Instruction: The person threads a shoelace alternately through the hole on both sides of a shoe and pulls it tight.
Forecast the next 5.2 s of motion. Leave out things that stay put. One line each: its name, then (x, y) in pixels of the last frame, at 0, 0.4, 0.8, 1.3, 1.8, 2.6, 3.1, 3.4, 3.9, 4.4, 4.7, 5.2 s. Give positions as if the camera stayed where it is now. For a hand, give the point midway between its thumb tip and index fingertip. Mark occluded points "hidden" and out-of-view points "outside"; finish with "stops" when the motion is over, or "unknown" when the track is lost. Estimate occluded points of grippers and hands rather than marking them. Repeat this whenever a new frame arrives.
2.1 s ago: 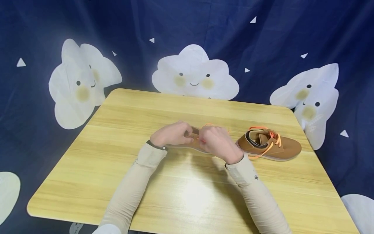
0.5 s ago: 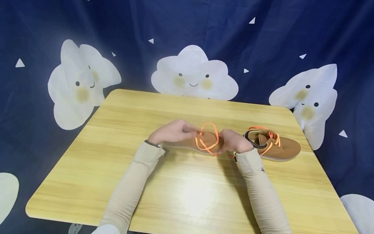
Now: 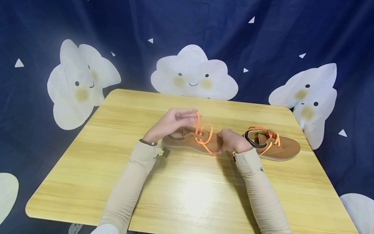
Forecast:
orange shoelace: (203, 135) (201, 132) (197, 128) (192, 129) (195, 134) (199, 135) (200, 137) (203, 136) (202, 135) (209, 134) (204, 136) (201, 131)
left hand: (196, 116) (191, 107) (177, 94) (162, 89) (162, 108) (178, 112) (193, 120) (200, 137) (200, 140) (206, 141) (207, 136) (206, 125)
right hand: (216, 148) (216, 148) (217, 150) (216, 149) (216, 148) (206, 149) (205, 146) (206, 139) (200, 139) (210, 125) (210, 119) (206, 124)

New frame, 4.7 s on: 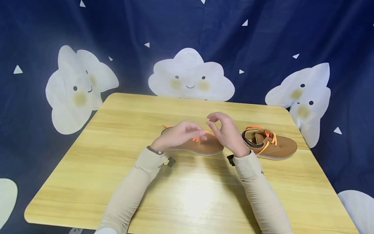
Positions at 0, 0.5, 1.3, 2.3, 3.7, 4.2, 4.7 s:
left hand: (204, 137) (203, 126) (205, 128) (190, 134) (189, 136) (189, 136) (193, 131)
right hand: (207, 120) (203, 125) (203, 124) (198, 121) (210, 142) (211, 150) (210, 149)

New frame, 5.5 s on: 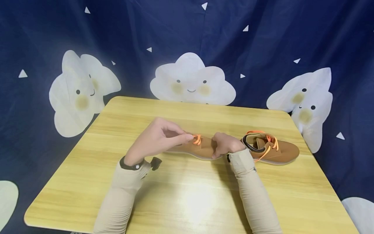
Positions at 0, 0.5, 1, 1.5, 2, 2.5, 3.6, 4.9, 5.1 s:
left hand: (189, 141) (175, 151) (175, 149) (190, 134) (193, 135) (198, 140) (196, 141) (187, 141) (184, 141)

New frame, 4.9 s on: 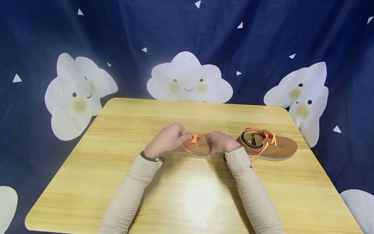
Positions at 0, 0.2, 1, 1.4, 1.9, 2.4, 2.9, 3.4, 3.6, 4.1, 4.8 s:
orange shoelace: (192, 140) (193, 138) (192, 139) (187, 136) (196, 135) (193, 139) (192, 141) (193, 141) (193, 139) (192, 137) (185, 142)
left hand: (185, 140) (182, 140) (182, 144) (179, 132) (181, 142) (182, 142) (183, 141) (183, 144) (181, 144) (179, 146) (158, 172)
right hand: (205, 146) (205, 146) (184, 138) (186, 135) (195, 122) (189, 135) (188, 139) (185, 136) (188, 131) (200, 150) (200, 150)

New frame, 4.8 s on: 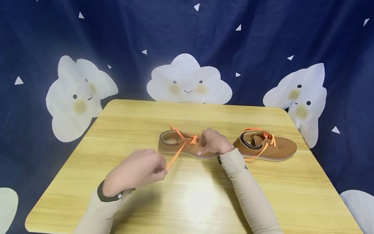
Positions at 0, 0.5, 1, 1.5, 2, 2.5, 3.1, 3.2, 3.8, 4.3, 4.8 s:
orange shoelace: (185, 143) (184, 143) (185, 141) (186, 139) (185, 137) (184, 135) (190, 137) (190, 137) (192, 139) stops
left hand: (158, 173) (153, 180) (161, 125) (175, 125) (171, 111) (185, 114) (184, 127) (185, 131) (187, 134) stops
right hand: (199, 151) (199, 151) (198, 152) (199, 151) (198, 151) (186, 133) (201, 110) (204, 107) (193, 134) (191, 139) (189, 139)

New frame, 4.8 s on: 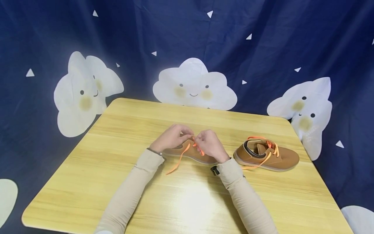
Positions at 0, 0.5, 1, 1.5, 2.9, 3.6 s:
left hand: (192, 137) (190, 136) (191, 132) (189, 120) (186, 131) unknown
right hand: (193, 142) (194, 144) (203, 140) (202, 153) (203, 157) unknown

